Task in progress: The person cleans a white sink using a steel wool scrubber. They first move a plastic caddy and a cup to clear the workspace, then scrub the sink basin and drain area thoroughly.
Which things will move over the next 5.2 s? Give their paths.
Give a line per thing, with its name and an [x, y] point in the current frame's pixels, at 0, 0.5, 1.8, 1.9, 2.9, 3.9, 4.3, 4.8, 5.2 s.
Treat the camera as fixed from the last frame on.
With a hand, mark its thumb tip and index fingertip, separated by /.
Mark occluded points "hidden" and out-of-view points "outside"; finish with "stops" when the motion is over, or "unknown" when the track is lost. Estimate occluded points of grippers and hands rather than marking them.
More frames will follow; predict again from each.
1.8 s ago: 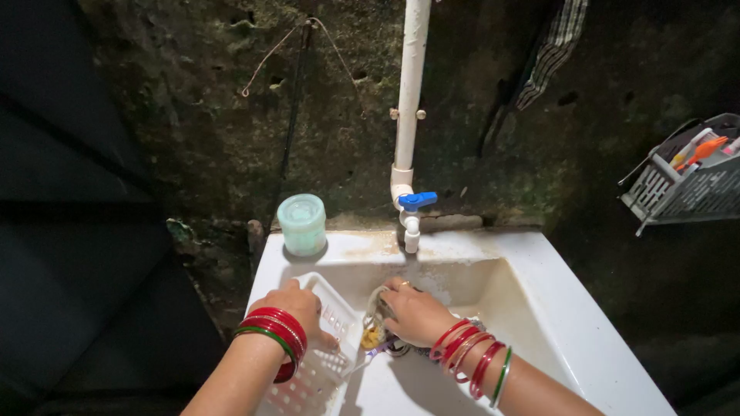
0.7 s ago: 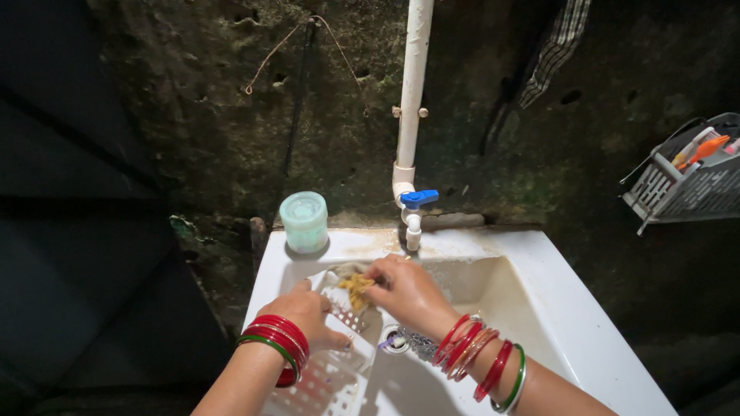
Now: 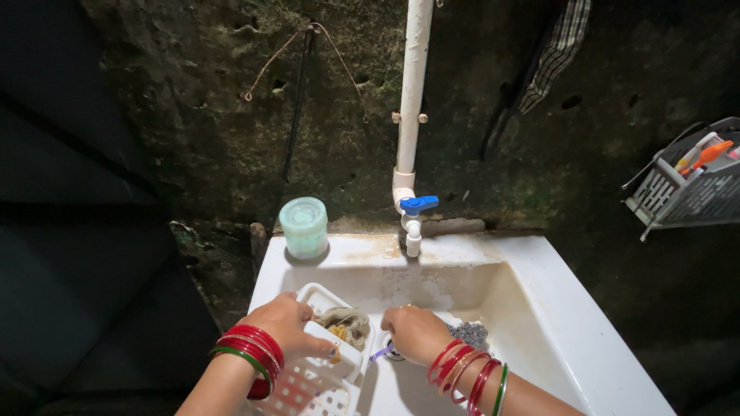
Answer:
white plastic caddy: [321, 361] [345, 338] [398, 349] [400, 352] [359, 345] [320, 348] [285, 348] [266, 350] [264, 353]
grey and yellow rag bundle: [343, 326] [363, 291] [406, 298] [404, 296] [359, 290] [322, 290] [295, 293] [281, 302] [277, 301]
purple and white toothbrush: [379, 352] hidden [387, 371] [386, 366] [351, 346] [310, 351] [279, 354] [261, 364] [259, 364]
left hand: [331, 355]/[307, 325] [351, 318]/[327, 308] [394, 322]/[381, 321] [396, 322]/[384, 323] [349, 316]/[336, 317] [309, 318]/[296, 323] [278, 317]/[265, 318] [257, 332]/[248, 324] [260, 334]/[249, 326]
right hand: [399, 330]/[388, 330] [372, 366]/[366, 357] [429, 365]/[413, 352] [420, 364]/[409, 355] [432, 327]/[424, 308] [416, 333]/[412, 317] [425, 337]/[420, 322] [428, 344]/[423, 330] [428, 345]/[425, 331]

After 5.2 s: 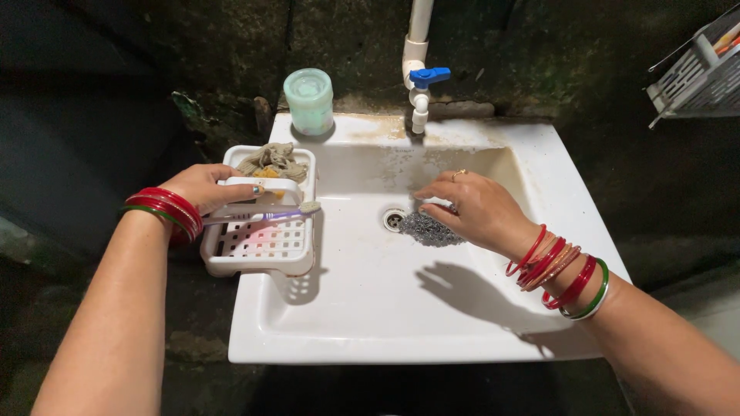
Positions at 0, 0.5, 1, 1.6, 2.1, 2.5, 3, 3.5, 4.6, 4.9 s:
white plastic caddy: [262, 211] [272, 212] [274, 211] [279, 207] [282, 203] [291, 200] [305, 189] [316, 164] [286, 151] [283, 153]
grey and yellow rag bundle: [273, 164] [284, 168] [287, 167] [291, 163] [300, 160] [305, 157] [315, 144] [325, 112] [298, 104] [293, 104]
purple and white toothbrush: [257, 216] [267, 218] [270, 218] [275, 213] [277, 209] [283, 204] [297, 194] [309, 168] [280, 154] [274, 154]
pale green plastic jar: [310, 105] [310, 105] [310, 105] [310, 105] [304, 108] [314, 112] [325, 70] [524, 69] [539, 133] [538, 134]
round pale green jar lid: [308, 86] [308, 86] [308, 86] [308, 86] [302, 89] [327, 100] [338, 50] [545, 43] [550, 116] [550, 118]
left hand: [257, 193]/[246, 187] [270, 194]/[242, 178] [272, 194]/[248, 186] [274, 189]/[253, 183] [276, 185]/[260, 181] [281, 181]/[267, 177] [293, 169]/[276, 165] [307, 139]/[286, 129] [281, 128]/[263, 118] [274, 127]/[260, 117]
right hand: [423, 210]/[421, 199] [422, 215]/[422, 204] [422, 217]/[422, 206] [385, 178]/[382, 147] [349, 120]/[310, 83] [335, 135]/[334, 107] [337, 105]/[346, 67] [539, 75]/[568, 53] [539, 148]/[561, 120] [533, 150]/[558, 106]

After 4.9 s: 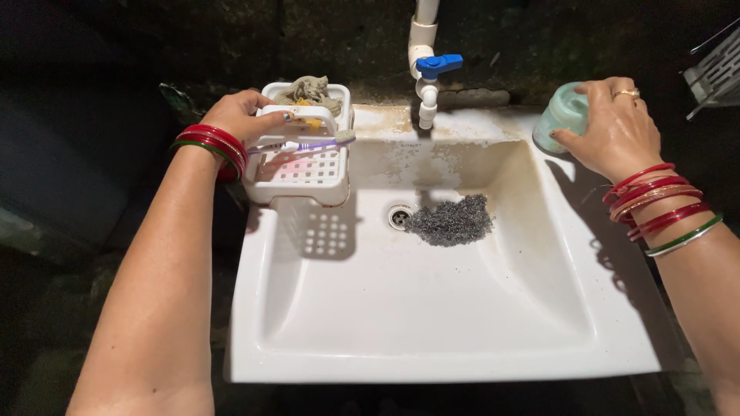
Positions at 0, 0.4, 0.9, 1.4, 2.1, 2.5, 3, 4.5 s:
pale green plastic jar: [562, 120] [562, 119] [548, 124] [548, 124] [563, 119] [534, 76] [398, 138] [356, 65]
round pale green jar lid: [575, 103] [575, 102] [570, 102] [564, 103] [574, 101] [555, 53] [401, 120] [364, 56]
left hand: [287, 118]/[273, 108] [287, 121]/[260, 94] [342, 103]/[310, 41] [388, 139]/[365, 72] [327, 204]/[308, 109] [327, 204]/[308, 110] [330, 207]/[311, 114] [346, 199]/[325, 113]
right hand: [556, 138]/[583, 91] [553, 134]/[581, 79] [512, 135]/[532, 79] [536, 129]/[552, 78] [557, 130]/[587, 94] [539, 97]/[566, 48] [404, 164]/[389, 101] [369, 88]/[379, 70]

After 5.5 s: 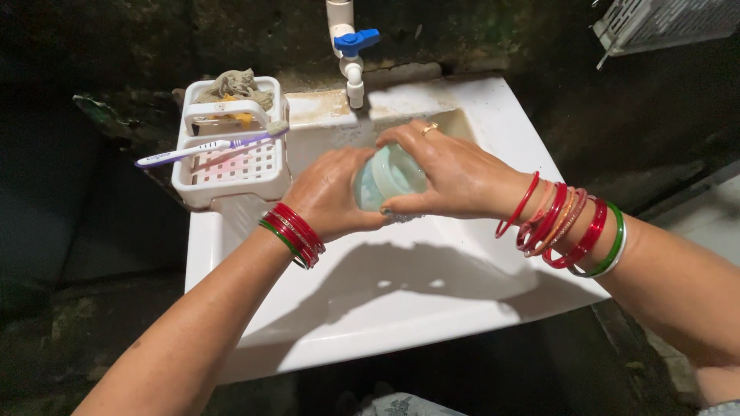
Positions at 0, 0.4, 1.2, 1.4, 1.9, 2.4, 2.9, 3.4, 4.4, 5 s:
pale green plastic jar: [384, 185] [392, 192] [388, 187] [395, 184] [405, 184] [399, 184] [395, 185] [398, 185] [395, 182] [391, 173]
round pale green jar lid: [402, 171] [412, 184] [444, 220] [448, 213] [438, 215] [439, 226] [444, 237] [438, 223] [429, 224] [412, 165]
left hand: [388, 220]/[374, 156] [389, 226]/[384, 165] [368, 208]/[386, 152] [371, 207]/[390, 147] [376, 199]/[404, 148] [376, 182]/[396, 148] [373, 181]/[393, 147] [372, 186]/[392, 147] [374, 177]/[389, 143] [388, 208]/[375, 141]
right hand: [392, 212]/[385, 140] [399, 229]/[381, 160] [450, 244]/[405, 178] [453, 232]/[409, 167] [442, 233]/[425, 185] [441, 250]/[414, 188] [445, 263]/[413, 203] [437, 250]/[409, 186] [431, 251]/[404, 187] [405, 199]/[392, 116]

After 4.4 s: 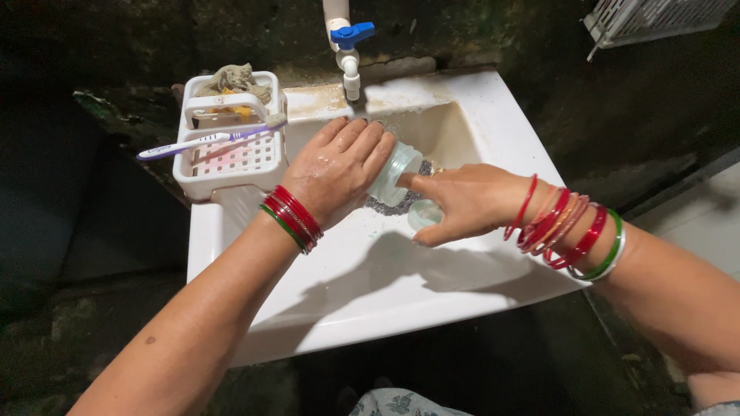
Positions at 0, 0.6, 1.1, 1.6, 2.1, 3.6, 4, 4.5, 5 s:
pale green plastic jar: [392, 173] [388, 164] [390, 156] [475, 78] [474, 81] [480, 80] stops
round pale green jar lid: [425, 215] [409, 156] [402, 142] [486, 58] stops
steel wool scrubber: [405, 201] [405, 201] [405, 201] [405, 201] [405, 201] [380, 194] [377, 231] [380, 255] [381, 247]
left hand: [370, 168]/[385, 134] [384, 199]/[372, 133] [398, 197]/[373, 119] [372, 192]/[359, 136] [379, 169]/[370, 117] [371, 216]/[367, 170] [365, 243]/[364, 224] [367, 274]/[360, 273] [366, 255]/[363, 247]
right hand: [427, 241]/[401, 179] [402, 190]/[389, 107] [391, 174]/[388, 70] [472, 85]/outside [467, 92]/[480, 20] [396, 202]/[392, 184] [394, 245]/[377, 228] [391, 263]/[371, 251] [394, 257]/[378, 246]

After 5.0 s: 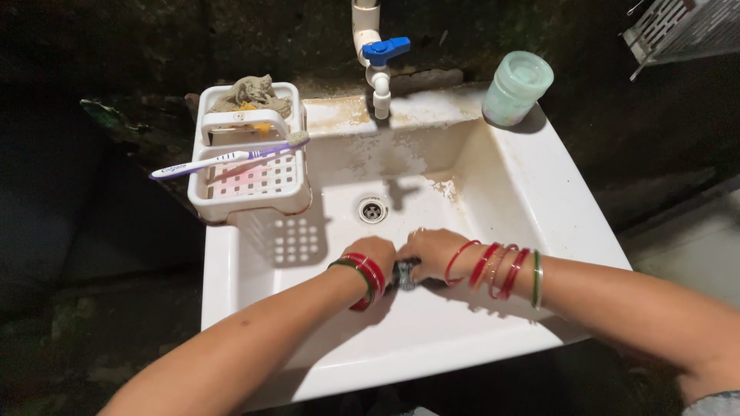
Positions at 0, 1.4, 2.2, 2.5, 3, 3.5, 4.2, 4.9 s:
steel wool scrubber: [406, 274] [419, 280] [388, 247] [376, 208] [378, 207] [380, 212] [369, 220] [369, 223]
left hand: [385, 275]/[381, 265] [400, 287]/[393, 274] [366, 245]/[366, 243] [360, 215]/[366, 212] [365, 216]/[364, 209] [364, 220]/[364, 214] [345, 259]/[340, 250] [381, 273]/[353, 248]
right hand: [417, 280]/[399, 266] [429, 282]/[417, 278] [398, 242]/[380, 239] [385, 209]/[377, 204] [386, 218]/[381, 208] [386, 223]/[386, 213] [388, 217]/[371, 203] [382, 223]/[365, 221]

